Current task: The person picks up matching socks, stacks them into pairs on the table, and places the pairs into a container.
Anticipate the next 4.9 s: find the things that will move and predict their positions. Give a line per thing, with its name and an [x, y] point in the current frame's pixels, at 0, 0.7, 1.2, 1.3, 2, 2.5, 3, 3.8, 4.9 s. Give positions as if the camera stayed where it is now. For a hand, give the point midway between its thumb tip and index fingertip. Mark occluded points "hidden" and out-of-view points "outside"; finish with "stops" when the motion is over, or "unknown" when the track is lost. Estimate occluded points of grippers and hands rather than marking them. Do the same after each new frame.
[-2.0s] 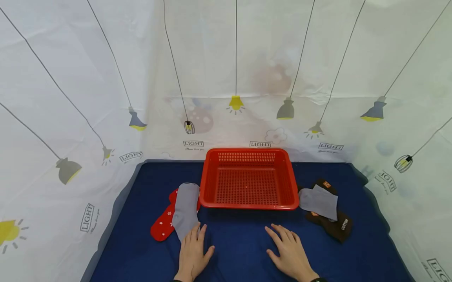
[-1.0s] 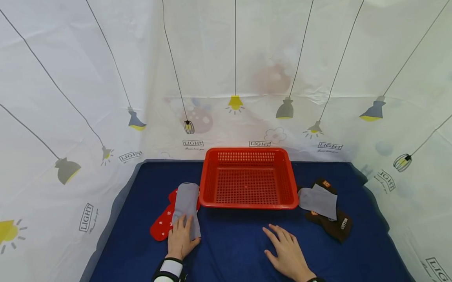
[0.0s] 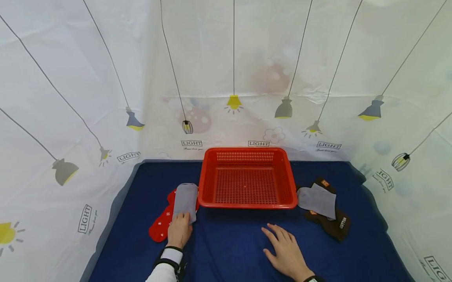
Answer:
gray sock: [184, 209] [185, 206] [191, 211] [194, 213] [212, 221] [220, 222] [230, 224] [233, 226] [240, 228]
left hand: [192, 218] [188, 214] [199, 220] [204, 222] [225, 227] [238, 225] [252, 222] [255, 222] [229, 223]

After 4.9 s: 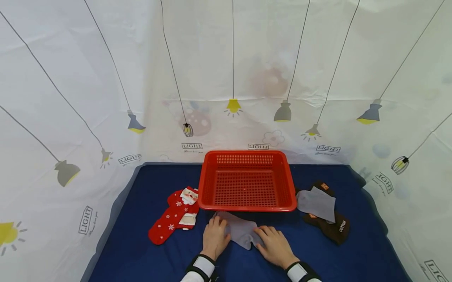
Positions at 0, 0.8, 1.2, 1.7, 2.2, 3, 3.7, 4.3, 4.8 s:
gray sock: [239, 230] [240, 231] [242, 232] [246, 235] stops
left hand: [228, 225] [225, 224] [224, 224] [228, 231] [226, 233] [223, 231] stops
right hand: [254, 233] [254, 237] [256, 236] [264, 235] [265, 236] [261, 232] [262, 236] [267, 229] [268, 228]

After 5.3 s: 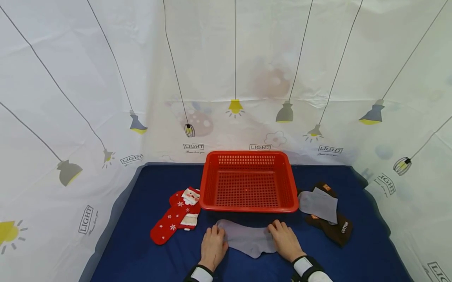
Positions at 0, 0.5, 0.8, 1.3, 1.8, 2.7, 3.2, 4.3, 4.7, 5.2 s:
gray sock: [319, 204] [319, 204] [319, 204] [318, 203] [318, 202] [315, 202] [314, 202] [312, 208] [304, 218] [284, 227]
left hand: [225, 234] [226, 238] [226, 241] [222, 243] stops
right hand: [270, 229] [287, 219] [303, 209] [318, 209] [315, 207] [311, 210] [313, 209] [314, 212] [305, 222] [287, 231]

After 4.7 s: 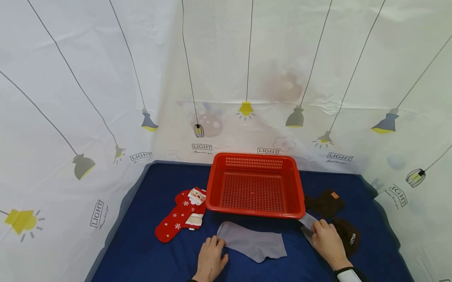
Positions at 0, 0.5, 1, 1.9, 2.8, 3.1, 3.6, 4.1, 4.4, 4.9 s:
gray sock: [311, 225] [290, 233] [275, 233] [251, 236] [250, 240] [251, 240] [253, 240] stops
left hand: [226, 246] [227, 248] [227, 248] [227, 248] [232, 241] [237, 237] [241, 237] [241, 238] [239, 237] [230, 235]
right hand: [311, 229] [293, 236] [279, 235] [254, 237] [256, 232] [263, 233] [266, 238] [267, 238] [268, 238] [275, 237]

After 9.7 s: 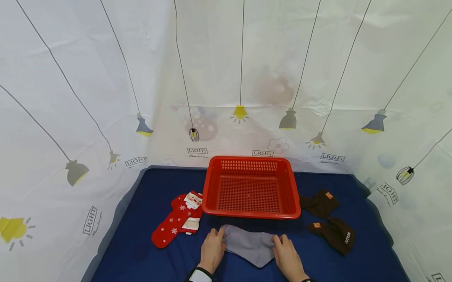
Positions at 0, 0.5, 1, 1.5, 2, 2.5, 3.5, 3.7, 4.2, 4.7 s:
gray sock: [249, 247] [251, 242] [253, 236] [251, 218] [251, 204] [251, 194] stops
gray sock: [250, 244] [252, 239] [253, 233] [252, 216] [252, 202] [251, 192] stops
left hand: [224, 235] [225, 233] [224, 227] [223, 210] [224, 196] [226, 187] [230, 181] stops
right hand: [271, 241] [275, 237] [278, 230] [276, 213] [275, 198] [272, 187] [268, 183] stops

